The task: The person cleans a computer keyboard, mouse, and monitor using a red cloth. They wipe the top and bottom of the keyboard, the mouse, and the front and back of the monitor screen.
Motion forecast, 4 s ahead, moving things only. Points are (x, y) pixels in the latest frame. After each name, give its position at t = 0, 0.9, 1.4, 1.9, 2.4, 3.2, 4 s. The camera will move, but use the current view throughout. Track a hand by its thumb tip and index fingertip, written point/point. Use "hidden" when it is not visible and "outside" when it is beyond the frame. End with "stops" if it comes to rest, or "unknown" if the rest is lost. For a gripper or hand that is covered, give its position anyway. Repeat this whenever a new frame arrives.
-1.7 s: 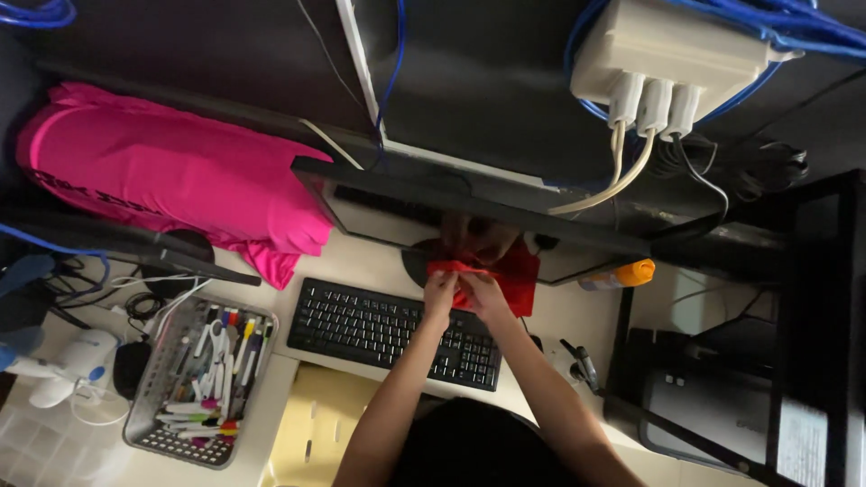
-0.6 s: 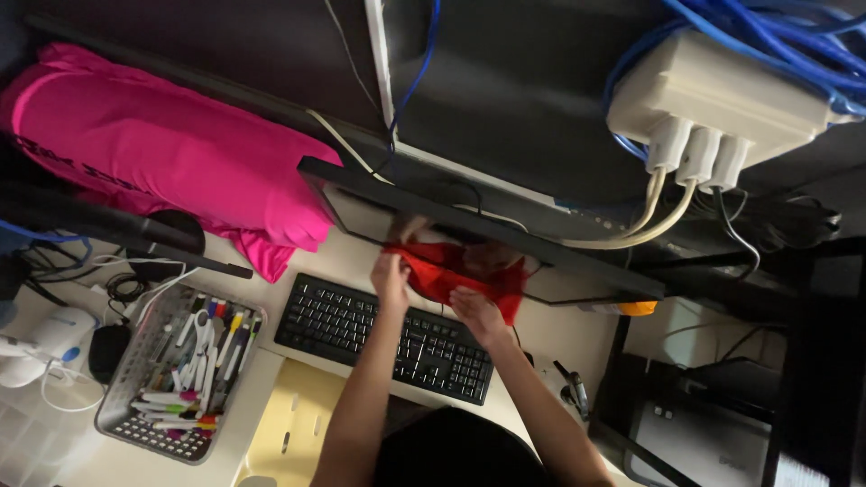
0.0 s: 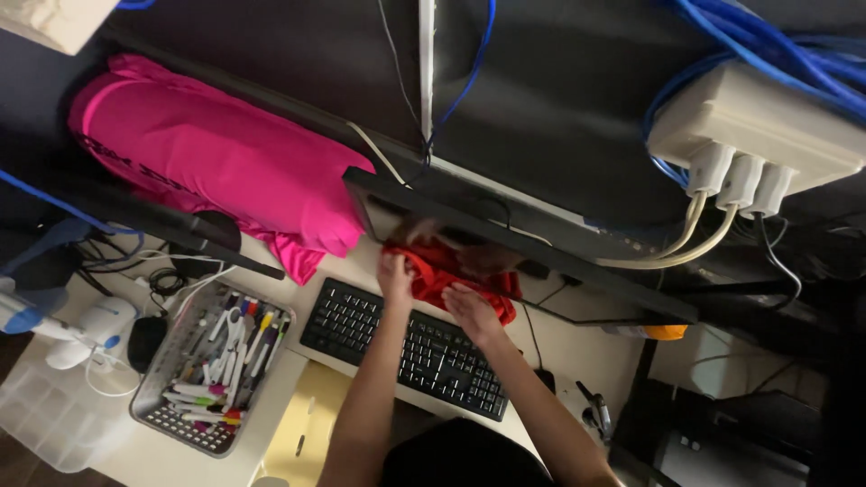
red cloth: (444, 284) (407, 264) (372, 202) (380, 211) (531, 313) (864, 420) (737, 372)
left hand: (400, 253)/(394, 255) (370, 217)/(358, 211) (372, 199)/(361, 186) (429, 230)/(426, 226) (545, 291)/(540, 282) (645, 284)/(633, 276) (642, 232)/(540, 231)
right hand: (464, 291)/(455, 283) (456, 289)/(444, 276) (501, 261)/(495, 244) (504, 261)/(499, 246) (523, 307)/(551, 262) outside (740, 346)/(780, 310)

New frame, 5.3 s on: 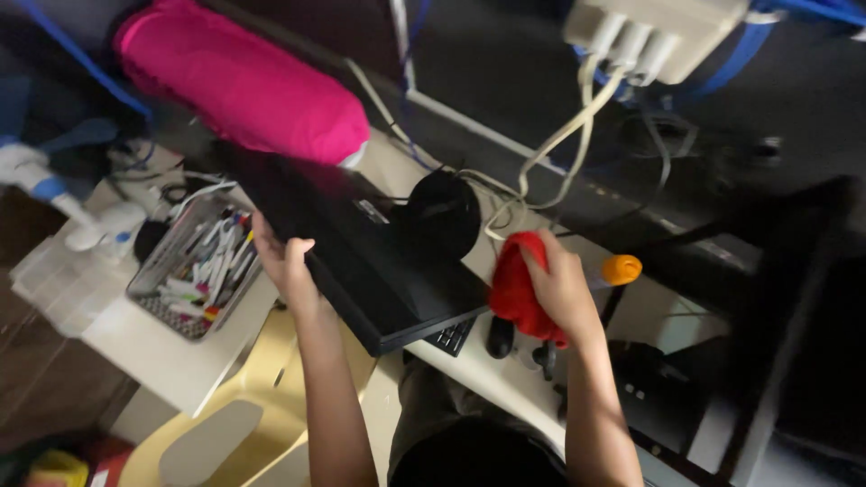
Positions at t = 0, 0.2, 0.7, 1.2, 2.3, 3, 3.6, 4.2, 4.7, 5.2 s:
red cloth: (520, 287) (458, 255) (362, 272) (345, 247) (323, 170) (334, 176) (369, 221) (332, 146) (371, 228) (429, 330)
black computer monitor: (359, 243) (351, 255) (340, 267) (361, 271) (386, 267) (386, 268) (386, 261) (391, 271) (382, 259) (364, 246)
left hand: (307, 243)/(265, 204) (292, 258)/(252, 223) (249, 273)/(265, 242) (275, 265)/(289, 236) (338, 264)/(281, 227) (341, 263)/(287, 224) (345, 265)/(291, 225) (344, 270)/(287, 229) (342, 264)/(289, 225) (335, 264)/(286, 226)
right hand: (527, 255)/(528, 240) (489, 218)/(482, 204) (293, 316)/(266, 296) (276, 246)/(260, 235) (267, 141)/(265, 123) (298, 152)/(297, 143) (362, 228)/(328, 210) (298, 132)/(288, 115) (366, 254)/(340, 234) (430, 369)/(392, 358)

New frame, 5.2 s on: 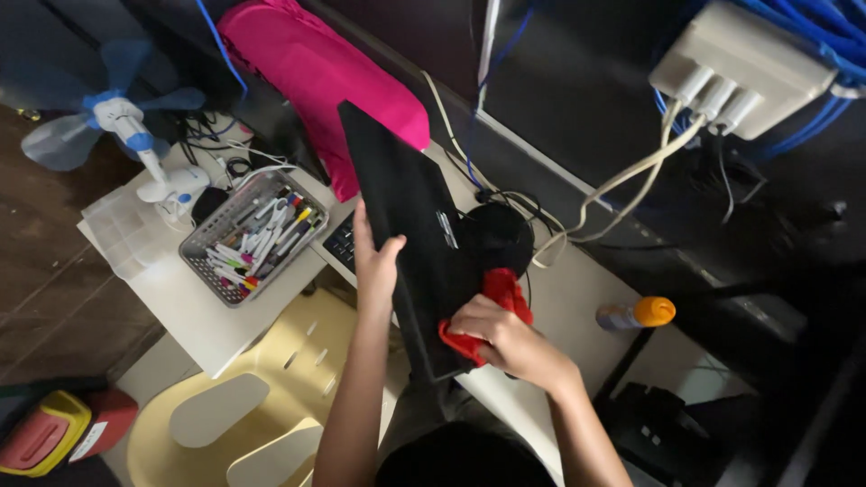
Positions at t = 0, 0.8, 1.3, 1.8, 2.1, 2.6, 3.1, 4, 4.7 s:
red cloth: (487, 314) (451, 354) (450, 311) (482, 358) (468, 316) (413, 156) (429, 156) (475, 252) (458, 229)
black computer monitor: (413, 237) (406, 242) (406, 249) (409, 247) (413, 243) (420, 256) (420, 239) (423, 230) (420, 225)
left hand: (400, 240)/(364, 197) (396, 239)/(363, 199) (393, 243)/(358, 203) (397, 245)/(360, 204) (403, 250)/(367, 205) (413, 261)/(372, 213) (408, 254)/(370, 206) (404, 246)/(366, 200) (402, 251)/(365, 201)
right hand: (480, 351)/(449, 332) (443, 375)/(406, 350) (452, 325)/(434, 301) (481, 389)/(465, 373) (462, 318)/(461, 286) (413, 161)/(406, 143) (427, 149)/(426, 149) (443, 183)/(435, 167) (450, 175)/(448, 153)

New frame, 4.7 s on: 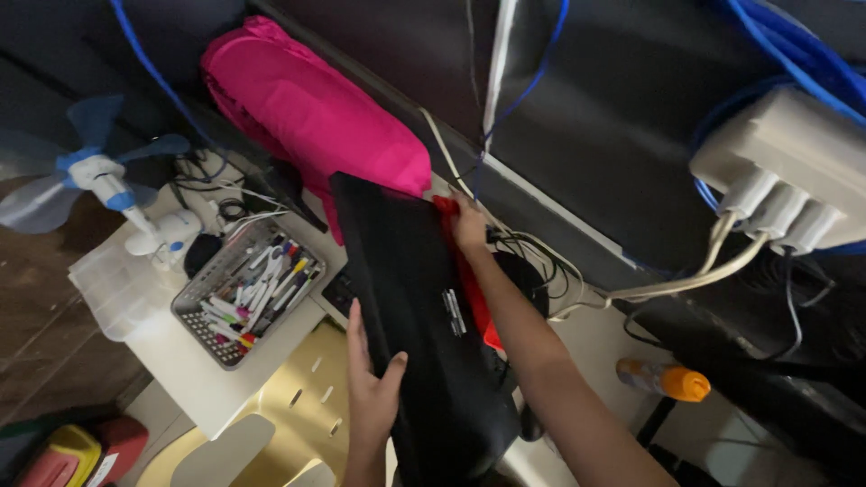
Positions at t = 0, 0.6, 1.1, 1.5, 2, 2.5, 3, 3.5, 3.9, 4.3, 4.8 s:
red cloth: (468, 277) (485, 303) (494, 310) (498, 310) (489, 300) (494, 311) (508, 311) (512, 311) (508, 328) (533, 360) (537, 360)
black computer monitor: (422, 325) (420, 329) (425, 335) (432, 332) (430, 329) (432, 330) (438, 333) (439, 343) (438, 347) (446, 345) (445, 349)
left hand: (402, 358)/(356, 301) (395, 356)/(349, 302) (406, 359)/(359, 304) (411, 363)/(366, 305) (410, 358)/(363, 303) (413, 354)/(368, 298) (416, 356)/(376, 296) (417, 358)/(377, 300) (422, 367)/(379, 309) (429, 364)/(387, 304) (421, 365)/(383, 306)
right hand: (456, 217)/(454, 194) (456, 251)/(446, 244) (471, 257)/(468, 252) (512, 267)/(504, 264) (475, 294)/(464, 279) (478, 288)/(481, 283) (499, 346)/(482, 333) (485, 322)/(479, 297) (499, 340)/(492, 298) (526, 410)/(509, 382) (519, 380)/(513, 356)

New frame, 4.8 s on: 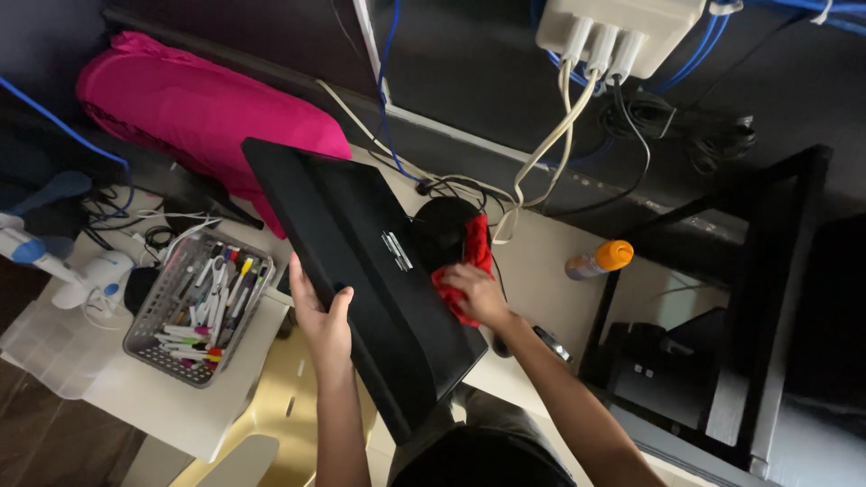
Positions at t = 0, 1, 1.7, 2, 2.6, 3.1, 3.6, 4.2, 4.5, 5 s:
red cloth: (467, 273) (479, 275) (489, 302) (486, 299) (495, 318) (499, 323) (482, 352) (460, 305) (468, 308) (466, 300)
right hand: (457, 296)/(445, 276) (484, 314)/(460, 305) (483, 341)/(463, 312) (478, 328)/(461, 309) (479, 352)/(467, 338) (489, 357)/(488, 347) (444, 389)/(444, 375) (425, 251)/(420, 243) (428, 252)/(420, 236) (454, 223)/(454, 212)

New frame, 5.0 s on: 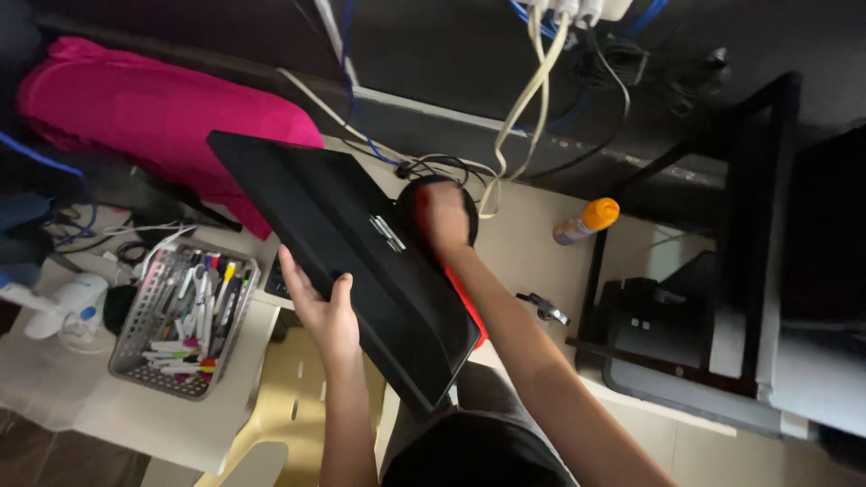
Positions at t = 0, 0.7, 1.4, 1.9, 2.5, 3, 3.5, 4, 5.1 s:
red cloth: (456, 281) (447, 232) (443, 237) (440, 243) stops
right hand: (433, 206)/(432, 194) (414, 219)/(409, 206) (394, 221)/(391, 213) (407, 235)/(403, 231) (434, 251)/(426, 243) (424, 235)/(410, 219) (422, 234)/(420, 225) (428, 246)/(416, 226) (433, 250)/(420, 233)

